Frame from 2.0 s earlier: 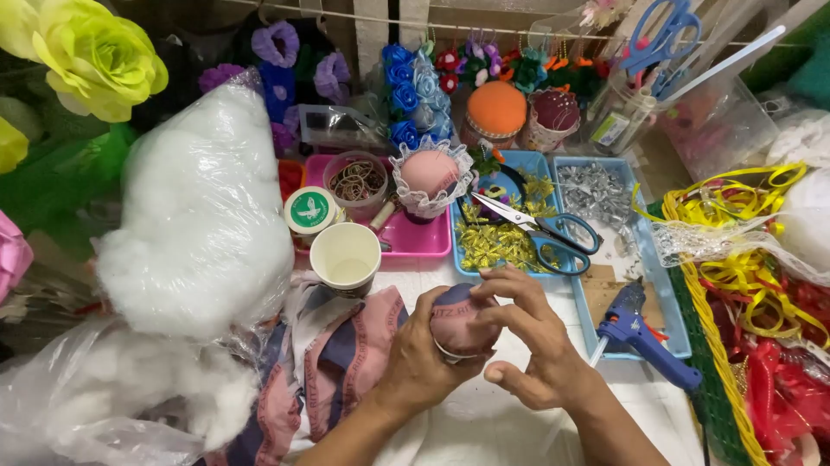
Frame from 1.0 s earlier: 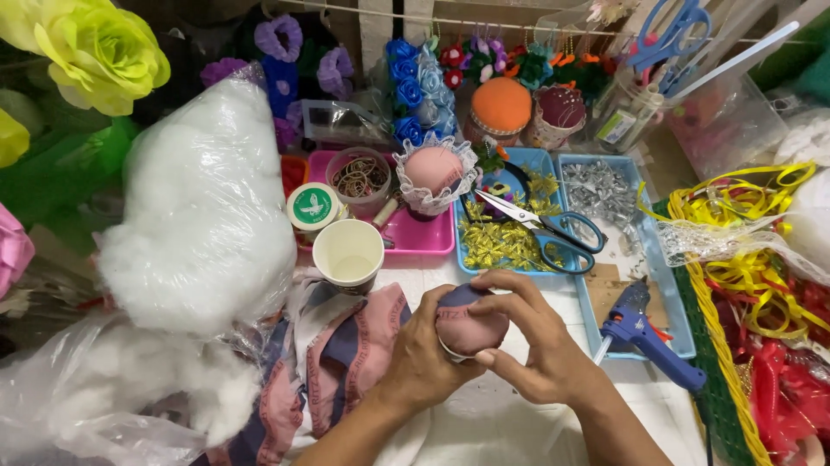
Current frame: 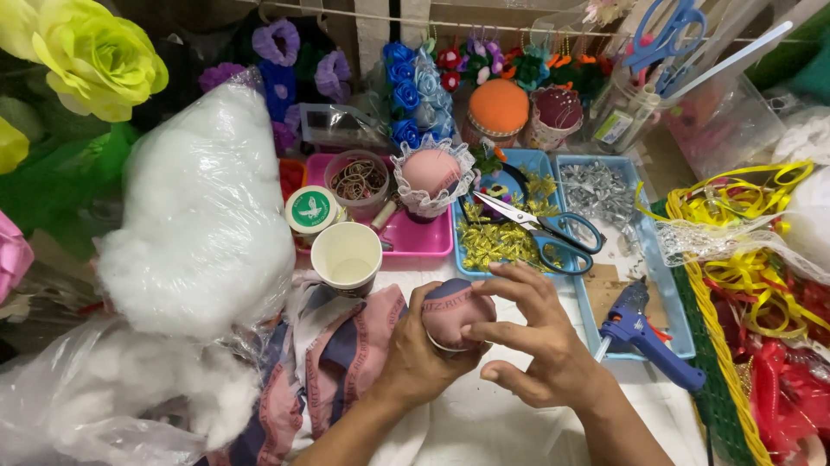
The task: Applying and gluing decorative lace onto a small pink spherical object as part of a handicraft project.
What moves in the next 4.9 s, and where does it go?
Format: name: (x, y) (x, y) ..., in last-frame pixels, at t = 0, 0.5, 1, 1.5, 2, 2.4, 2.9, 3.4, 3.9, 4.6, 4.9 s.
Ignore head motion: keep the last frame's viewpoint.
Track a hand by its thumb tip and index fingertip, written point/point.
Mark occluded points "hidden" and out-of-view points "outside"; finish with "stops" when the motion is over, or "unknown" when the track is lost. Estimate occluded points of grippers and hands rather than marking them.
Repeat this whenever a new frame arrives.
pink and navy fabric ball in a paper cup: (458, 316) (467, 329) (464, 323) (457, 317) (452, 339) (451, 327) (459, 320) (446, 311) (439, 307) (441, 313) (445, 317)
left hand: (485, 349)/(448, 290) (488, 354)/(456, 297) (486, 356)/(453, 293) (482, 359)/(436, 275) (461, 362)/(444, 290) (435, 322)/(436, 287) (469, 389)/(445, 281) (464, 348)/(441, 258) (457, 342)/(434, 253) (453, 350)/(441, 260) (456, 359)/(445, 265)
right hand: (485, 374)/(465, 334) (467, 379)/(456, 328) (483, 388)/(458, 345) (526, 331)/(487, 292) (482, 349)/(474, 310) (470, 366)/(457, 289) (466, 354)/(480, 291) (487, 330)/(481, 287) (475, 348)/(467, 327) (484, 357)/(476, 334) (466, 362)/(472, 335)

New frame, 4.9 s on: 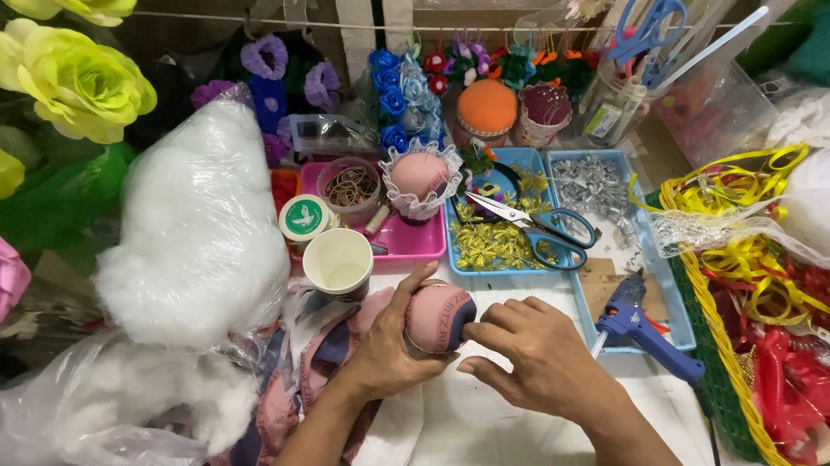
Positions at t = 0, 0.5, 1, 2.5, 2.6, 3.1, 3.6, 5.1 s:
left hand: (451, 359)/(436, 267) (456, 356)/(434, 267) (463, 362)/(439, 269) (462, 365)/(446, 276) (461, 366)/(446, 278) (466, 367)/(446, 278) (462, 362)/(445, 278) (464, 356)/(445, 281)
right hand: (459, 362)/(465, 335) (488, 349)/(490, 332) (471, 370)/(472, 341) (500, 359)/(486, 348) (500, 347)/(491, 332) (468, 356)/(474, 333) (469, 374)/(474, 344) (451, 367)/(470, 334)

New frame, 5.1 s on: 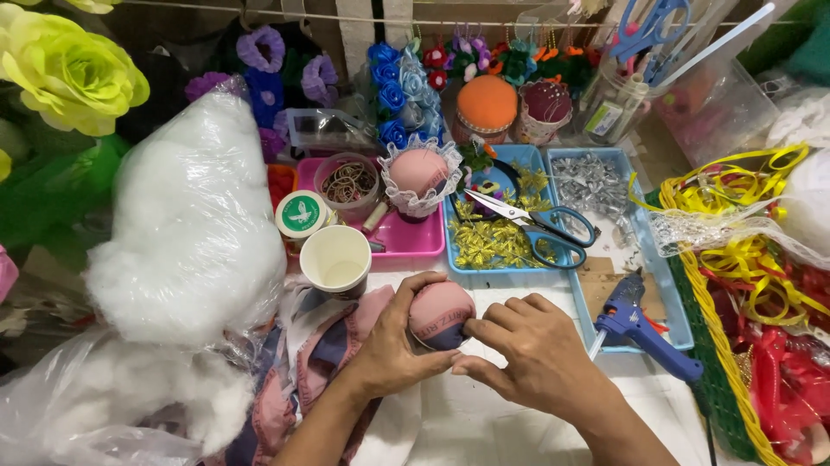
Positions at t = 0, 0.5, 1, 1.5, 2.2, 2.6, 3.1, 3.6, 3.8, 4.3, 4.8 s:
left hand: (463, 355)/(445, 278) (448, 351)/(441, 276) (462, 373)/(445, 291) (452, 359)/(442, 276) (460, 361)/(445, 282) (461, 356)/(440, 276) (458, 353)/(441, 281) (456, 351)/(436, 270) (458, 350)/(438, 271) (460, 347)/(438, 272) (442, 349)/(439, 276)
right hand: (450, 366)/(469, 332) (486, 321)/(488, 314) (486, 335)/(477, 313) (478, 329)/(479, 320) (488, 331)/(491, 336) (469, 339)/(474, 330) (480, 337)/(484, 338) (471, 337)/(474, 330) (470, 336)/(470, 333) (472, 334)/(473, 340) (486, 322)/(486, 301)

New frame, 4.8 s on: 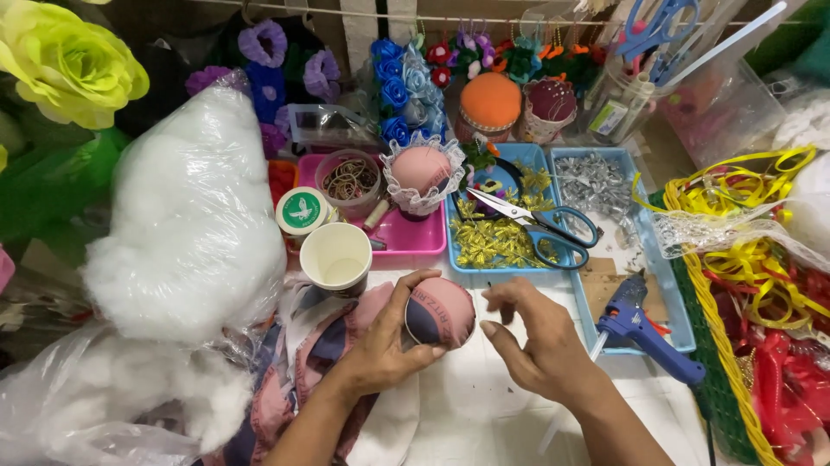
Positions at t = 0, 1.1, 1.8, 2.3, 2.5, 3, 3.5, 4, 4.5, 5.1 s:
left hand: (442, 349)/(439, 276) (440, 338)/(430, 341) (427, 336)/(420, 338) (434, 341)/(418, 321) (429, 335)/(416, 318) (410, 321)/(407, 318) (429, 341)/(412, 311) (419, 323)/(412, 311) (427, 321)/(416, 306) (418, 319)/(416, 317)
right hand: (487, 323)/(486, 301) (463, 349)/(456, 288) (456, 350)/(418, 286) (454, 346)/(429, 279) (453, 348)/(428, 281) (444, 345)/(433, 288) (430, 344)/(431, 273) (449, 336)/(433, 260) (454, 339)/(430, 272) (447, 334)/(428, 276)

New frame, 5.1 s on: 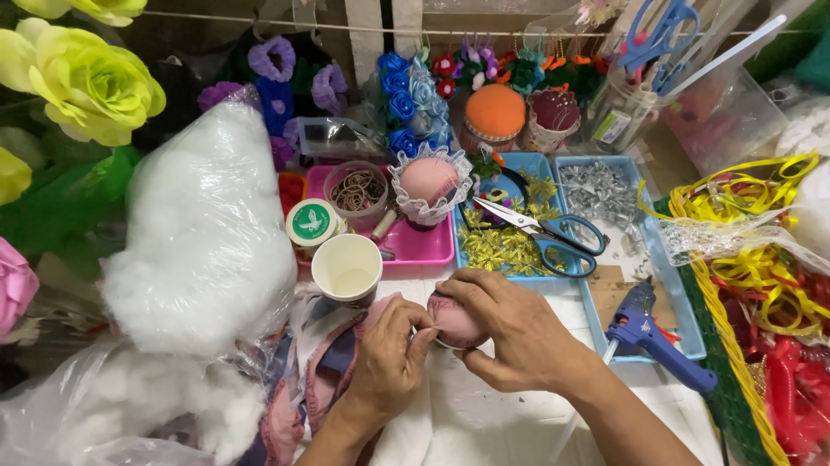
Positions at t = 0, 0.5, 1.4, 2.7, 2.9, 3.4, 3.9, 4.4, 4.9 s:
left hand: (432, 331)/(429, 328) (436, 365)/(441, 278) (487, 341)/(452, 270) (480, 343)/(460, 273) (478, 340)/(463, 277) (479, 336)/(447, 262) (480, 336)/(453, 266) (482, 335)/(454, 268) (483, 338)/(461, 269)
right hand: (460, 346)/(440, 288) (452, 352)/(454, 290) (521, 272)/(468, 263) (484, 274)/(446, 282) (474, 282)/(439, 285) (482, 272)/(449, 270) (501, 263)/(479, 272) (487, 287)/(477, 293) (479, 271)/(447, 267)

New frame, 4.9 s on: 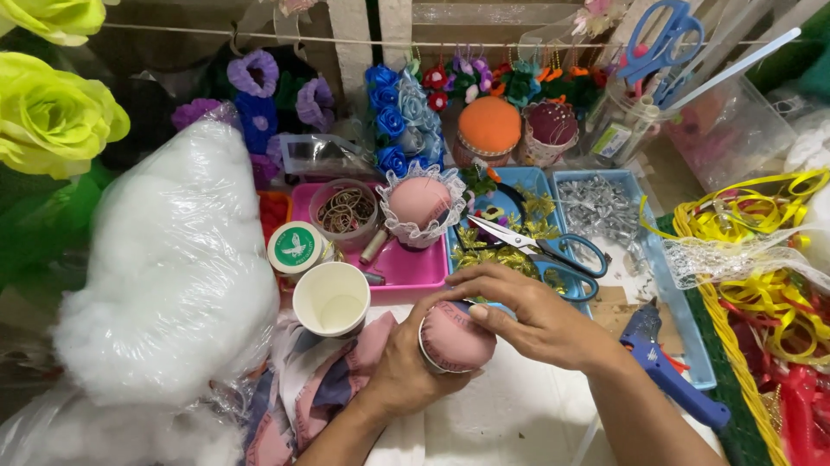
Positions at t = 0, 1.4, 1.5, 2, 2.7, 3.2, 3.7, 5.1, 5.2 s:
pink and navy fabric ball in a paper cup: (456, 335) (448, 336) (447, 335) (454, 343) (460, 348) (466, 352) (463, 351) (448, 344) (444, 340)
left hand: (478, 372)/(454, 296) (472, 371)/(446, 292) (472, 371)/(446, 292) (476, 381)/(458, 301) (469, 382)/(457, 305) (471, 385)/(463, 311) (478, 386)/(464, 309) (470, 397)/(452, 299) (462, 388)/(448, 300)
right hand: (472, 308)/(437, 299) (510, 286)/(476, 294) (513, 300)/(485, 307) (493, 323)/(472, 302) (496, 312)/(463, 302) (484, 330)/(449, 325) (479, 339)/(446, 323) (486, 322)/(483, 327) (486, 320)/(482, 325)

